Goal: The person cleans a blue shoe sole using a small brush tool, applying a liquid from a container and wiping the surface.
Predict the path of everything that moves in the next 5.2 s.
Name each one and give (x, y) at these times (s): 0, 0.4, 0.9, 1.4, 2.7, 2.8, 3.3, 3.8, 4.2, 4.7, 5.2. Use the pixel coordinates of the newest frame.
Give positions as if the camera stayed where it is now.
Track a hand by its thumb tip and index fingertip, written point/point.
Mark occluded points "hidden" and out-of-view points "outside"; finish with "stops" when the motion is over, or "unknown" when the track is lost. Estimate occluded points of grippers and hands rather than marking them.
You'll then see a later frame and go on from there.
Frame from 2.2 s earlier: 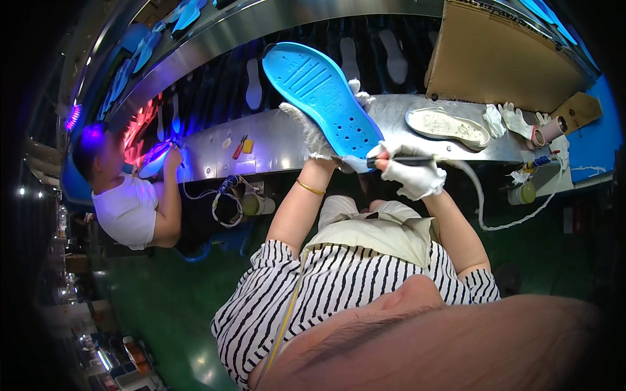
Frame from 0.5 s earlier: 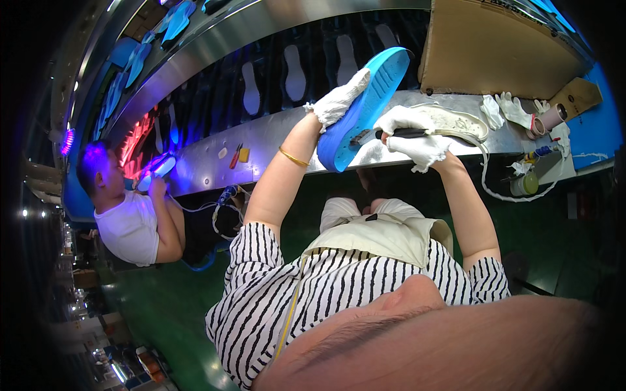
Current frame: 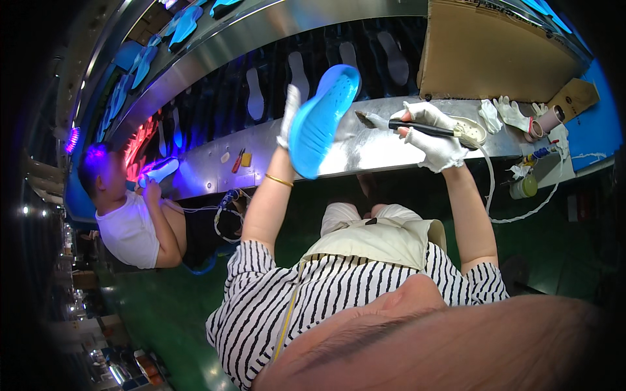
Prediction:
blue shoe sole: (324, 119) (366, 156) (360, 145) (348, 134) (340, 96) (338, 94) (346, 86) (365, 90) (384, 114) (395, 132) (398, 126)
black-handled brush with hose: (407, 125) (406, 125) (386, 168) (394, 158) (391, 158) (385, 170) (397, 156) (394, 158) (393, 158) (419, 151) (423, 140)
left hand: (294, 87)/(338, 92) (343, 132)/(377, 128) (324, 121)/(364, 113) (301, 117)/(348, 100) (302, 111)/(352, 89) (300, 109)/(348, 86) (301, 96)/(357, 80) (321, 84)/(364, 84) (352, 90)/(373, 106) (378, 100)/(391, 122) (364, 108)/(403, 120)
right hand: (401, 135)/(404, 121) (395, 130)/(400, 114) (377, 173)/(374, 154) (383, 163)/(382, 153) (380, 162)/(380, 155) (373, 174)/(373, 166) (387, 161)/(385, 153) (390, 165)/(388, 158) (383, 170)/(379, 162) (409, 165)/(402, 157) (413, 147)/(410, 140)

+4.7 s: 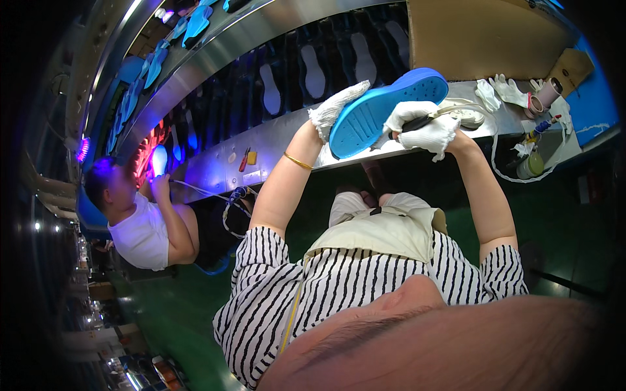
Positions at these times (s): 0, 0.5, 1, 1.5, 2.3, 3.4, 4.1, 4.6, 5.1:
blue shoe sole: (384, 109) (386, 103) (367, 116) (360, 112) (351, 120) outside stops
blue shoe sole: hidden outside outside outside outside outside outside (266, 88) (311, 113)
black-handled brush with hose: (411, 125) (412, 114) (408, 114) (400, 114) (399, 132) (467, 88) (477, 76) (440, 50) (369, 49)
left hand: (365, 81)/(381, 102) (353, 91)/(393, 99) (331, 105)/(370, 105) (322, 110)/(359, 102) (316, 131)/(352, 118) outside outside (183, 43)/(212, 31) (257, 93)/(307, 68)
right hand: (402, 140)/(395, 133) (403, 122)/(400, 115) (402, 119)/(401, 113) (393, 121)/(391, 111) (393, 140)/(391, 134) (465, 96)/(472, 87) (471, 84)/(477, 73) (437, 58)/(441, 46) (369, 55)/(364, 36)

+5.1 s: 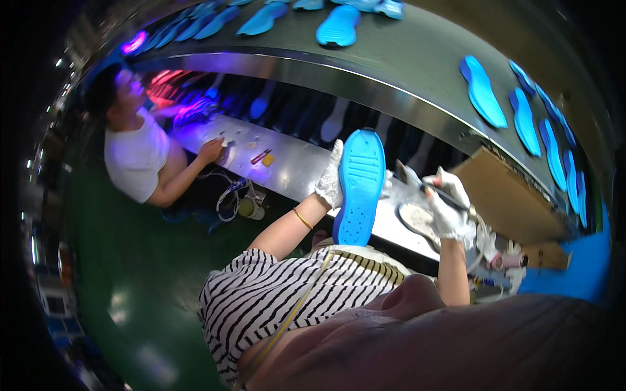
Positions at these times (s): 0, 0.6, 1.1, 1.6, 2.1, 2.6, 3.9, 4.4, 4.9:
blue shoe sole: (359, 188) (404, 198) (405, 204) (421, 216) (424, 174) (437, 177) (424, 168) (408, 202) (415, 207)
black-handled brush with hose: (430, 189) (432, 197) (428, 224) (437, 249) (444, 246) (433, 240) (452, 228) (455, 220) (443, 220)
left hand: (334, 139)/(381, 153) (387, 152)/(420, 161) (397, 151)/(433, 175) (413, 193)/(433, 213) (399, 162)/(453, 173) (416, 170)/(452, 173) (437, 148)/(438, 161) (406, 180)/(424, 191) (407, 170)/(433, 188)
right hand: (427, 193)/(435, 177) (426, 194)/(436, 184) (421, 225)/(428, 218) (429, 250)/(433, 246) (437, 244)/(441, 243) (423, 243)/(426, 236) (442, 231)/(446, 226) (447, 218)/(455, 211) (436, 221)/(444, 214)

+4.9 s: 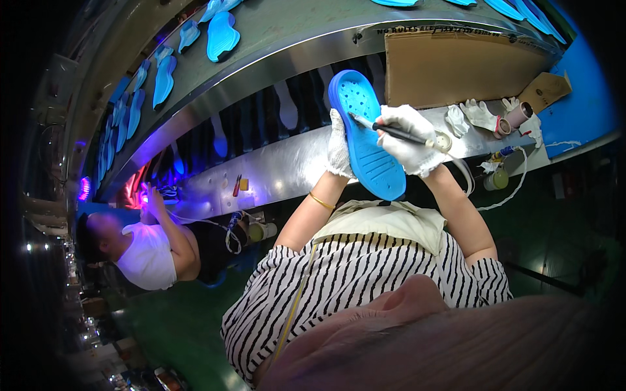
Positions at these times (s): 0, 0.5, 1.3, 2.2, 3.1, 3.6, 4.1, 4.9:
blue shoe sole: (366, 135) (340, 124) (324, 88) (296, 78) (359, 103) (368, 108) (354, 93) (372, 124)
black-handled brush with hose: (389, 130) (380, 158) (379, 148) (366, 147) (382, 133) (396, 123) (387, 158) (443, 71)
left hand: (325, 110)/(369, 104) (300, 106)/(347, 96) (293, 109)/(342, 83) (269, 93)/(326, 71) (340, 79)/(364, 90) (351, 84)/(373, 100) (321, 91)/(369, 86) (335, 114)/(384, 111)
right hand: (383, 135)/(383, 123) (369, 163)/(367, 153) (370, 153)/(369, 144) (355, 156)/(354, 149) (375, 146)/(372, 139) (388, 136)/(386, 130) (371, 165)/(369, 158) (426, 75)/(426, 68)

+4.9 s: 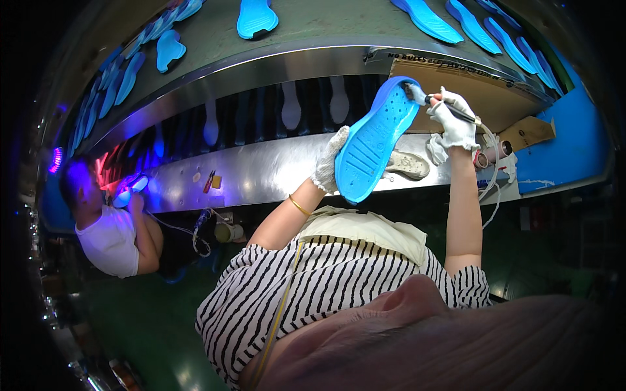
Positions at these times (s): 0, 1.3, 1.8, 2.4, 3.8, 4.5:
blue shoe sole: (377, 140) (348, 9) (396, 24) stops
blue shoe sole: (256, 19) (256, 19) (258, 10) (263, 148) (341, 150) (336, 116)
black-handled brush with hose: (443, 106) (420, 144) (413, 157) (400, 145) (362, 162) (372, 169)
left hand: (342, 124)/(382, 131) (340, 8)/(336, 1) (266, 37)/(261, 29) (199, 64)/(223, 94) (304, 101)/(356, 106) (293, 116)/(358, 108)
right hand: (428, 105)/(429, 99) (417, 151)/(424, 147) (407, 159)/(411, 150) (394, 149)/(399, 138) (359, 164)/(360, 153) (363, 171)/(368, 163)

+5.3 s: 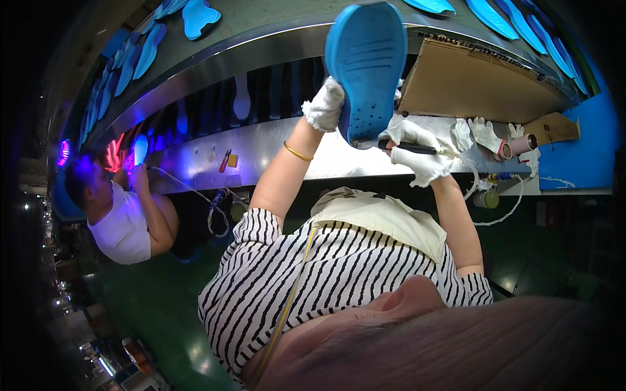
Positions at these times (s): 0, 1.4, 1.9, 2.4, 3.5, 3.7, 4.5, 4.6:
blue shoe sole: (367, 74) (342, 63) (382, 134) (379, 122) (387, 95) (372, 79) (369, 64) (370, 61)
black-handled brush with hose: (401, 147) (438, 123) (432, 111) (404, 146) (419, 136) (411, 146) (408, 145) (401, 152)
left hand: (330, 86)/(390, 69) (311, 48)/(358, 53) (362, 98)/(401, 107) (344, 88)/(391, 91) (340, 87)/(399, 91) (328, 81)/(387, 76) (320, 64)/(382, 57) (322, 63)/(385, 59)
right hand: (393, 155)/(395, 148) (430, 128)/(434, 118) (417, 111)/(425, 102) (396, 144)/(399, 127) (408, 139)/(411, 132) (398, 145)/(400, 137) (395, 150)/(397, 144) (393, 158)/(394, 151)

